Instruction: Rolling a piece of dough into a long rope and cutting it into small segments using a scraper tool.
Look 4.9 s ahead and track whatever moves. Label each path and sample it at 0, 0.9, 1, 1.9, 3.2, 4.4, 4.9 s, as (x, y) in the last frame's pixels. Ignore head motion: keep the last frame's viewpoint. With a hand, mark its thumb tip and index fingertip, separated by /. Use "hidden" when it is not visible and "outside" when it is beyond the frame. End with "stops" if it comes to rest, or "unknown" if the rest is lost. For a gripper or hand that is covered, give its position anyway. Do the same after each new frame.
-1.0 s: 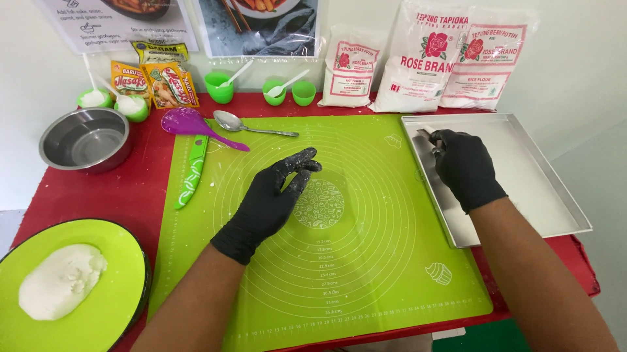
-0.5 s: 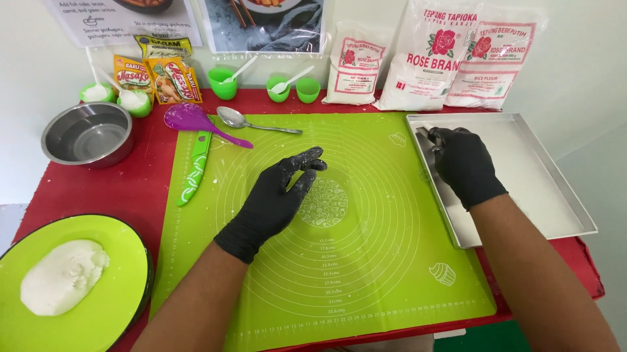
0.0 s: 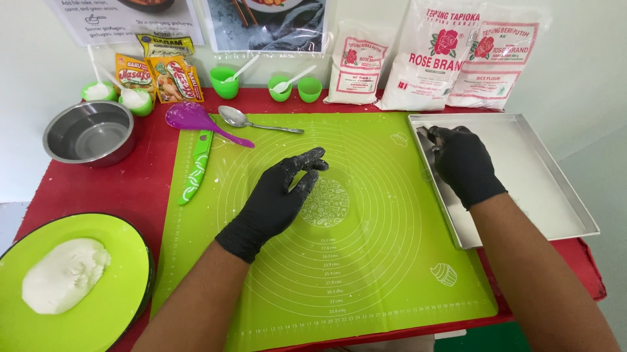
metal scraper with wooden handle: (433, 142) (434, 142) (435, 143) (466, 123) (448, 122) (355, 165) (311, 123)
left hand: (314, 173)/(324, 162) (313, 173)/(322, 162) (313, 172)/(323, 162) (312, 175)/(322, 162) (310, 170)/(321, 159) (295, 161)/(300, 144) (280, 148)/(280, 140)
right hand: (440, 150)/(434, 133) (435, 154)/(428, 137) (438, 155)/(430, 142) (459, 141)/(455, 133) (436, 137)/(436, 129) (359, 170)/(336, 169) (343, 143)/(359, 109)

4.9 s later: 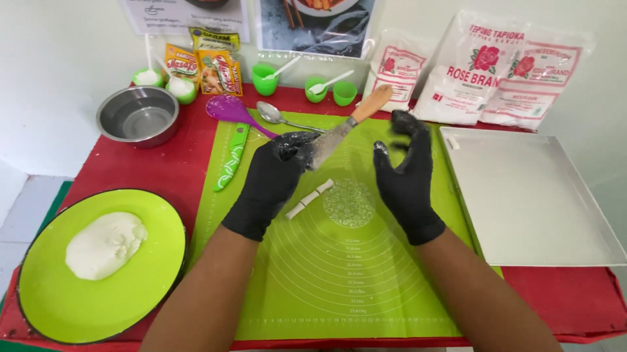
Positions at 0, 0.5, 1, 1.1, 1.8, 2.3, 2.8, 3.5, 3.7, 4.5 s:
metal scraper with wooden handle: (348, 124) (388, 144) (369, 151) (372, 148) (373, 154) (367, 159) (366, 161) (384, 146) stops
left hand: (316, 146)/(316, 138) (319, 161)/(323, 153) (316, 168)/(315, 164) (313, 167)/(317, 164) (316, 168)/(314, 167) (315, 167)/(314, 166) (314, 169)/(315, 165) (343, 177)/(338, 150) (345, 173)/(342, 155) (314, 157)/(314, 149)
right hand: (379, 146)/(398, 115) (356, 155)/(363, 157) (350, 167)/(358, 169) (356, 160)/(364, 162) (358, 171)/(363, 174) (352, 178)/(356, 180) (353, 179)/(359, 181) (358, 152)/(370, 160) (352, 153)/(363, 160) (351, 152)/(359, 157)

